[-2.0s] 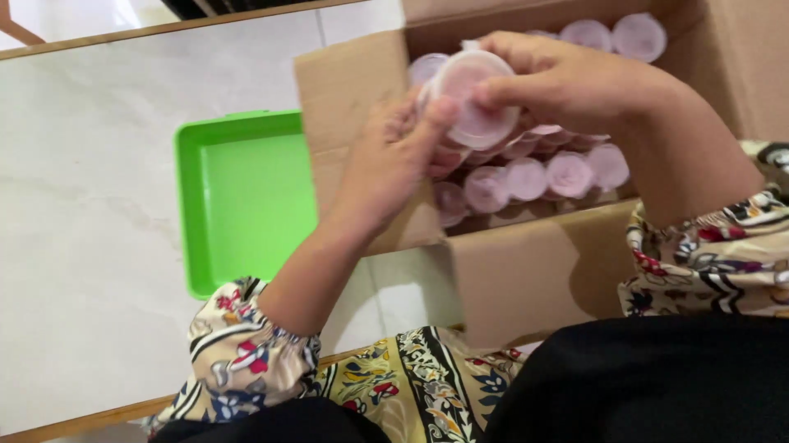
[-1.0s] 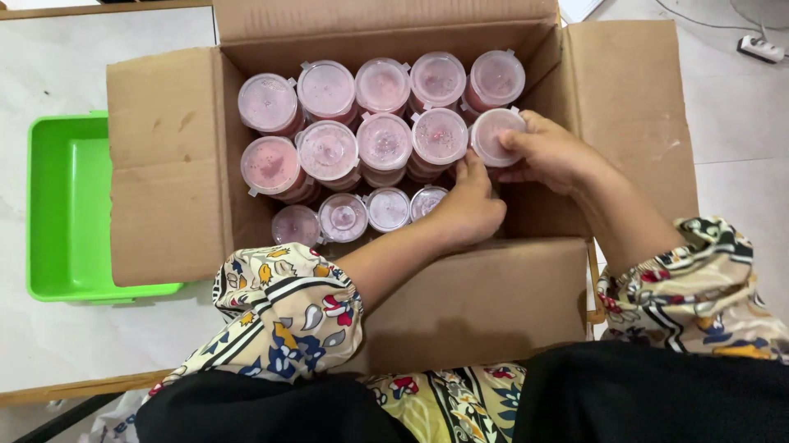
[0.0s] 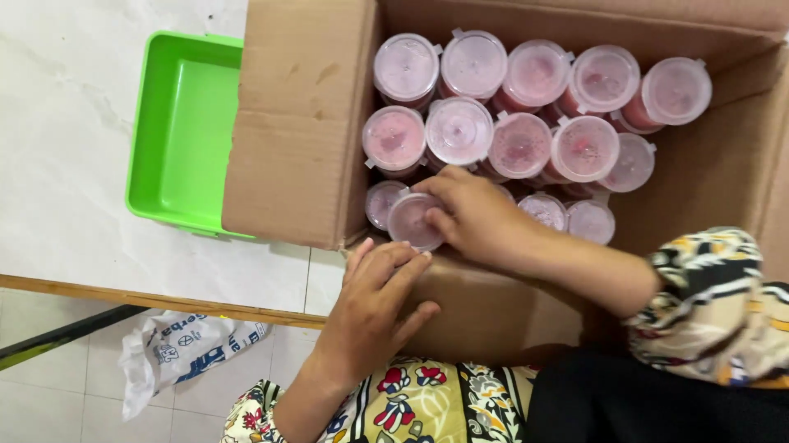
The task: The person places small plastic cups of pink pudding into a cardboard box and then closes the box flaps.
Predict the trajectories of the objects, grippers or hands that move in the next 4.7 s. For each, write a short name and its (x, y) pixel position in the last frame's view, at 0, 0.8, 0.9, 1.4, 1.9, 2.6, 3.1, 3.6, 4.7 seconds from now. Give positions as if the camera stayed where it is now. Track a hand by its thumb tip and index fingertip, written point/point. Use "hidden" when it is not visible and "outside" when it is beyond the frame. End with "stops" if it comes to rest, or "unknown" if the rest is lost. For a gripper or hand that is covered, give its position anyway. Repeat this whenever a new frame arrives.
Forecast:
pink pudding cup: (417, 221) (388, 206) stops
pink pudding cup: (584, 149) (584, 149) (583, 149) (583, 149) (495, 223) (442, 209) stops
pink pudding cup: (519, 145) (519, 145) (519, 145) (519, 145) (519, 145) (520, 150) (537, 215) (494, 208) (497, 211)
pink pudding cup: (459, 130) (459, 130) (459, 130) (459, 130) (459, 130) (459, 130) (459, 130) (459, 130) (562, 226)
right hand: (427, 215)/(413, 191) (514, 189)/(526, 97) (504, 192)/(519, 93) (561, 198)/(589, 114) (496, 262)/(488, 204) (516, 173)/(519, 139) (539, 249)/(540, 207) (483, 258)/(483, 185) (582, 254)/(565, 204)

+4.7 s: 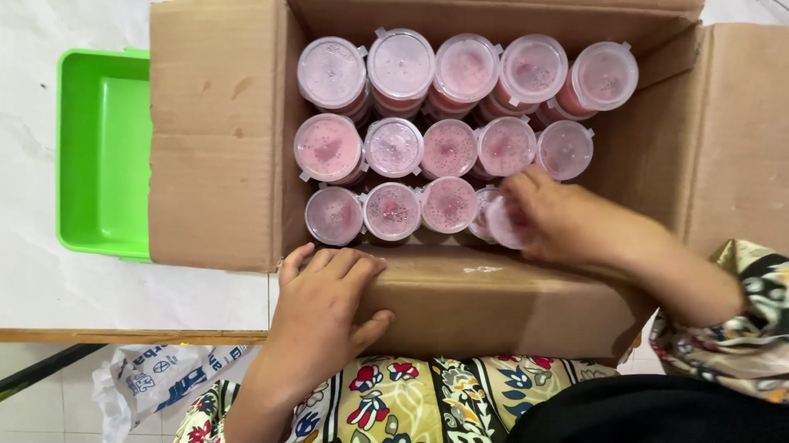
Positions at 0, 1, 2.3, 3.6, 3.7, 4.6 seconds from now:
pink pudding cup: (328, 146) (326, 154) (559, 222) (553, 230) stops
pink pudding cup: (604, 75) (604, 75) (604, 75) (604, 75) (604, 75) (454, 150)
right hand: (529, 248)/(508, 199) (328, 192)/(317, 112) (579, 204)/(568, 194) (630, 110)/(647, 109) (619, 91)/(663, 55) (453, 196)/(437, 108)

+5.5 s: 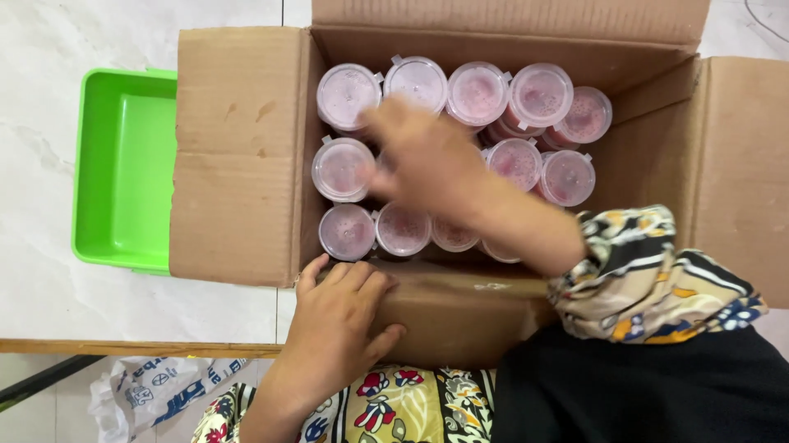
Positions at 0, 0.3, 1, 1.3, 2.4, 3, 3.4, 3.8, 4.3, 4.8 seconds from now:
cardboard box: (496, 175) (496, 175) (496, 175) (496, 175) (496, 175) (496, 175) (496, 175) (496, 175) (500, 191) (509, 226)
pink pudding cup: (415, 85) (407, 94) (344, 242) stops
pink pudding cup: (477, 94) (477, 94) (477, 94) (477, 94) hidden (475, 92) (480, 110) (403, 186) (409, 197) (409, 197)
pink pudding cup: (540, 95) (540, 95) (540, 95) (524, 95) (463, 96) (419, 93) stops
left hand: (400, 332)/(389, 291) (398, 333)/(388, 290) (342, 280)/(336, 257) (363, 282)/(355, 263) (363, 284)/(357, 264) (366, 288)/(360, 266) (363, 284)/(357, 260) (302, 268)/(286, 245) (254, 280)/(237, 254) (414, 317)/(389, 247)
right hand: (364, 168)/(365, 127) (400, 126)/(413, 64) (369, 265)/(349, 241) (454, 136)/(483, 71) (450, 127)/(477, 98) (449, 132)/(498, 71) (456, 150)/(483, 78) (407, 238)/(390, 143) (761, 249)/(775, 238) (603, 327)/(639, 269)

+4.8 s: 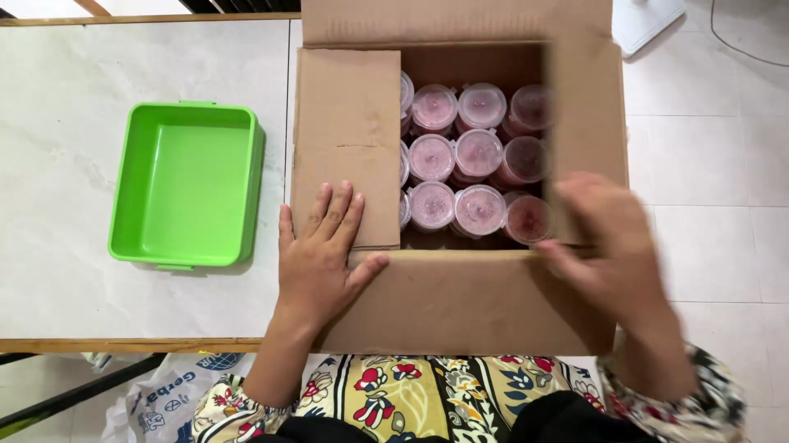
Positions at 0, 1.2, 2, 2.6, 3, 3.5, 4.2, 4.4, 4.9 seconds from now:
cardboard box: (459, 175) (447, 201) (435, 166) (449, 135) (454, 127) (453, 130) (452, 146) (453, 135) (450, 137)
left hand: (385, 258)/(361, 196) (319, 318)/(297, 258) (233, 213)/(264, 232) (243, 218)/(236, 203) (388, 253)/(378, 167) (377, 134)/(381, 96) (453, 4)/(450, 2) outside outside
right hand: (540, 245)/(559, 189) (590, 398)/(529, 260) (629, 325)/(541, 269) (519, 174)/(547, 151) (505, 164)/(537, 129) outside (468, 78)/(499, 80) (465, 93)/(505, 102) (482, 86)/(522, 93)

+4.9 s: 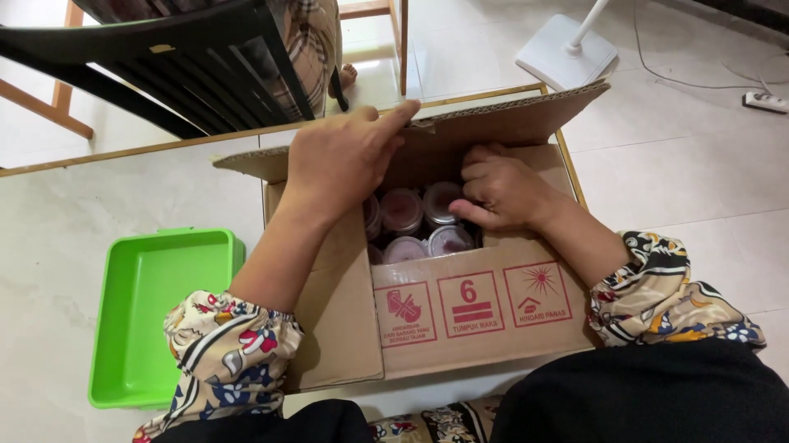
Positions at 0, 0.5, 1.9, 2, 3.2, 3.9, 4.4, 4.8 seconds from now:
cardboard box: (425, 252) (427, 255) (444, 263) (445, 264) (448, 265) (458, 256) (450, 263) (420, 262)
left hand: (394, 142)/(409, 107) (390, 135)/(389, 127) (565, 159)/(631, 134) (561, 154)/(626, 129) (563, 160)/(620, 148) (586, 162)/(607, 160) (462, 150)/(503, 107) (248, 217)/(249, 144)
right hand: (446, 206)/(484, 204) (444, 233)/(476, 207) (497, 235)/(521, 197) (499, 243)/(518, 187) (536, 256)/(551, 237) (635, 210)/(579, 230) (522, 232)/(528, 183) (481, 237)/(472, 156)

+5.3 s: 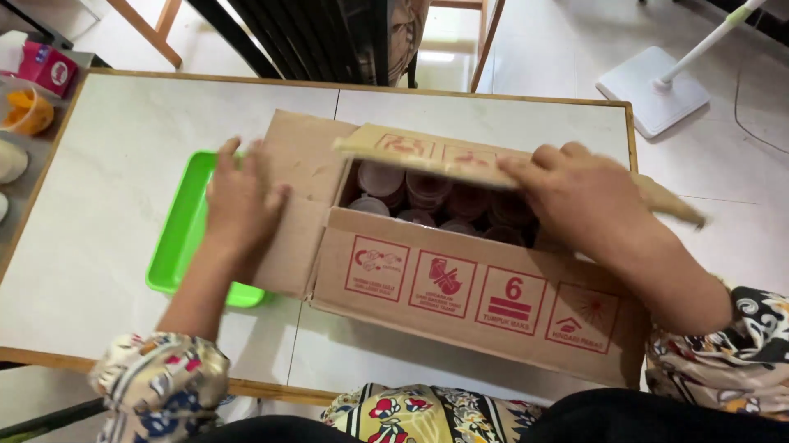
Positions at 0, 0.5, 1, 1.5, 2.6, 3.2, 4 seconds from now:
cardboard box: (475, 246) (473, 250) (457, 270) (452, 296) (473, 255) (483, 267) (481, 270)
left hand: (284, 187)/(257, 142) (309, 264)/(321, 246) (231, 331)/(308, 289) (307, 350)/(269, 265) (353, 257)/(295, 194) (358, 289)/(322, 243) (333, 289)/(323, 248)
right hand: (524, 183)/(501, 161) (500, 239)/(486, 205) (510, 267)/(495, 225) (474, 308)/(489, 220) (528, 263)/(531, 217) (536, 270)/(540, 217) (617, 290)/(625, 248)

